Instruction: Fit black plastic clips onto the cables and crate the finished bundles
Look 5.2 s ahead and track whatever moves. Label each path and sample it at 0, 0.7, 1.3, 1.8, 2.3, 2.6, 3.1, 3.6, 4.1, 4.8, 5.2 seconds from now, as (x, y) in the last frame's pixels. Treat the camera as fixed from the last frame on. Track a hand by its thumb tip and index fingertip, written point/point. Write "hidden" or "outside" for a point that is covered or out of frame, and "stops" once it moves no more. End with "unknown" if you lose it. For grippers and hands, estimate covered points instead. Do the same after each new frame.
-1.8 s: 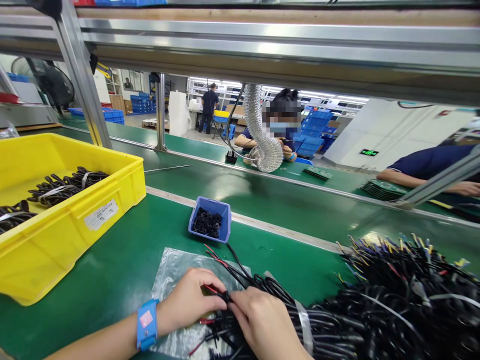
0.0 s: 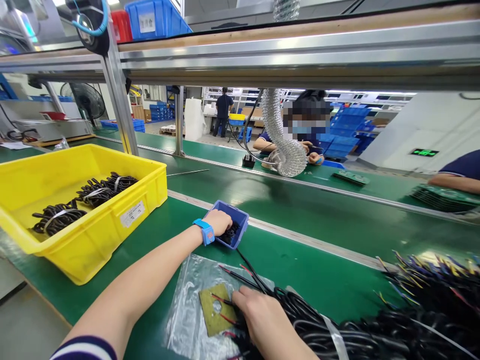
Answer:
tied bundle of black cables: (330, 335) (326, 331) (326, 331) (329, 331) (330, 331) (329, 333) (329, 335) (326, 333) (326, 328) (309, 339) (330, 333)
black plastic clip: hidden (204, 272) (222, 259) (220, 258) (223, 259) (233, 273) (240, 285) (243, 291) (242, 291) (228, 316) (228, 316)
left hand: (229, 228)/(228, 230) (211, 266)/(213, 267) (225, 261)/(224, 259) (223, 255)/(222, 254) (228, 265)/(224, 259) (234, 282)/(234, 272) (239, 292)/(240, 285) (243, 298)/(244, 290) (241, 303)/(244, 288) (209, 247)/(220, 249) (217, 225)/(229, 226)
right hand: (248, 305)/(240, 310) (249, 294)/(240, 297) (247, 284)/(238, 282) (249, 280)/(239, 277) (247, 283)/(237, 282) (245, 283)/(243, 293) (246, 289)/(244, 301) (251, 295)/(244, 296) (249, 294)/(246, 301) (267, 310)/(255, 304) (264, 315)/(256, 328)

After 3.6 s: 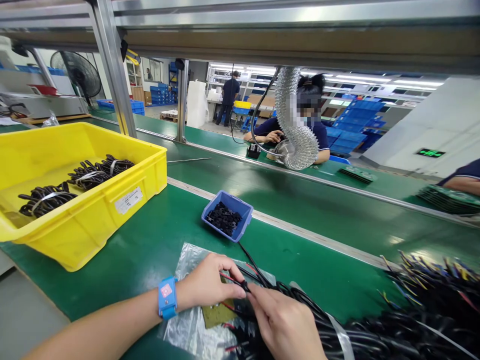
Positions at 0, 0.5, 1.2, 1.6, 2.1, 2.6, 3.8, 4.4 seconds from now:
tied bundle of black cables: (337, 338) (337, 333) (318, 343) (339, 337) (336, 333) (337, 340) (334, 338) (332, 332)
black plastic clip: (245, 286) (244, 286) (228, 311) (228, 311) hidden hidden hidden hidden
black plastic clip: hidden hidden hidden hidden hidden hidden (205, 258) (222, 260)
left hand: (245, 294)/(246, 286) (243, 299)/(247, 284) (210, 239)/(223, 241) (220, 216)/(233, 218) (231, 222)/(229, 218) unknown
right hand: (254, 291)/(246, 290) (252, 290)/(247, 296) (272, 309)/(258, 302) (266, 312)/(256, 324) (253, 285)/(242, 281) (251, 302)/(240, 310) (245, 298)/(241, 306) (254, 279)/(248, 285)

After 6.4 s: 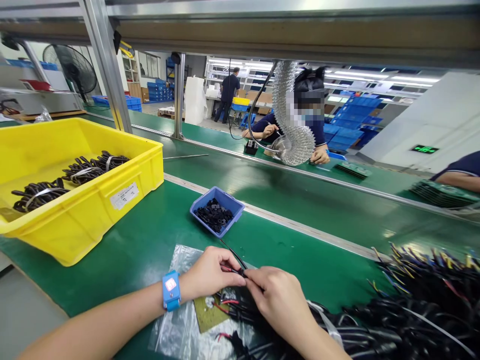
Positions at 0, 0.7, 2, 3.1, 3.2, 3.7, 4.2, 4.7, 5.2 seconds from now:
tied bundle of black cables: (323, 324) (324, 323) (332, 330) (325, 331) (325, 331) (326, 337) (327, 336) stops
black plastic clip: (242, 272) (239, 270) (228, 284) (228, 284) (228, 284) (228, 284) hidden hidden hidden
black plastic clip: hidden hidden hidden hidden hidden hidden (212, 285) (226, 277) (236, 288)
left hand: (247, 284)/(240, 275) (240, 283)/(238, 270) (219, 226)/(224, 220) (201, 314)/(216, 325) (196, 308)/(215, 319) (205, 314)/(210, 314) (214, 295)/(214, 290) (232, 282)/(222, 271) (233, 295)/(236, 287)
right hand: (247, 276)/(247, 288) (243, 275)/(245, 288) (258, 323)/(250, 322) (252, 301)/(252, 311) (252, 301)/(253, 313) (252, 303)/(255, 314) (255, 302)/(255, 305) (257, 297)/(257, 303) (254, 301)/(256, 311)

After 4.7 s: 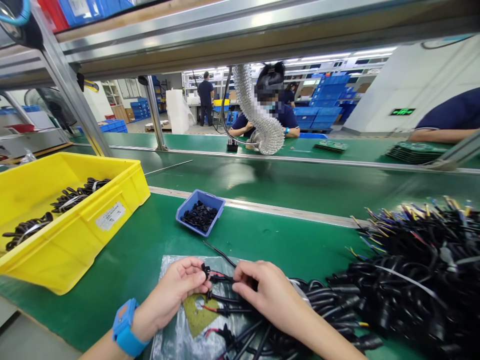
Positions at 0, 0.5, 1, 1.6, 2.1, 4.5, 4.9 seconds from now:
tied bundle of black cables: (300, 303) (300, 304) (300, 302) (298, 303) (298, 304) hidden (295, 318)
black plastic clip: (205, 271) (218, 280) (228, 283) (231, 277) (235, 281) hidden (215, 281)
left hand: (209, 274)/(204, 267) (215, 286)/(218, 279) (222, 283)/(228, 286) (226, 282)/(232, 280) (233, 288)/(236, 284) unknown
right hand: (238, 284)/(238, 290) (235, 288)/(237, 298) (235, 283)/(246, 300) stops

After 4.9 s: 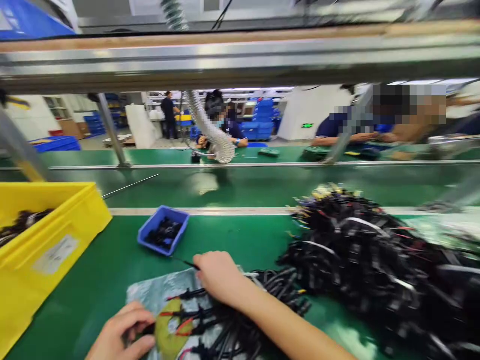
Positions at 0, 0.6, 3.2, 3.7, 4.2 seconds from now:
tied bundle of black cables: (255, 305) (254, 305) hidden (262, 293) (263, 291)
black plastic clip: (148, 330) (159, 342) hidden hidden (198, 286)
left hand: (154, 340)/(156, 332) (162, 343)/(168, 339) unknown

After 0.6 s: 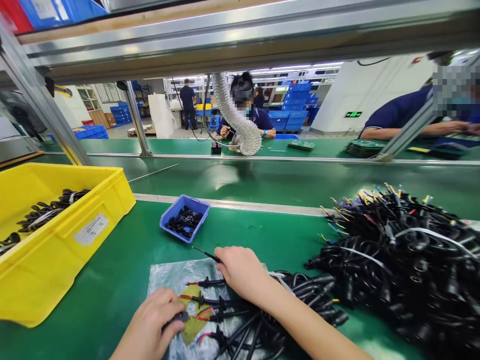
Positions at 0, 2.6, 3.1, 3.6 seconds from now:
tied bundle of black cables: (279, 305) hidden (288, 294) (290, 292)
black plastic clip: (180, 318) hidden hidden (218, 275)

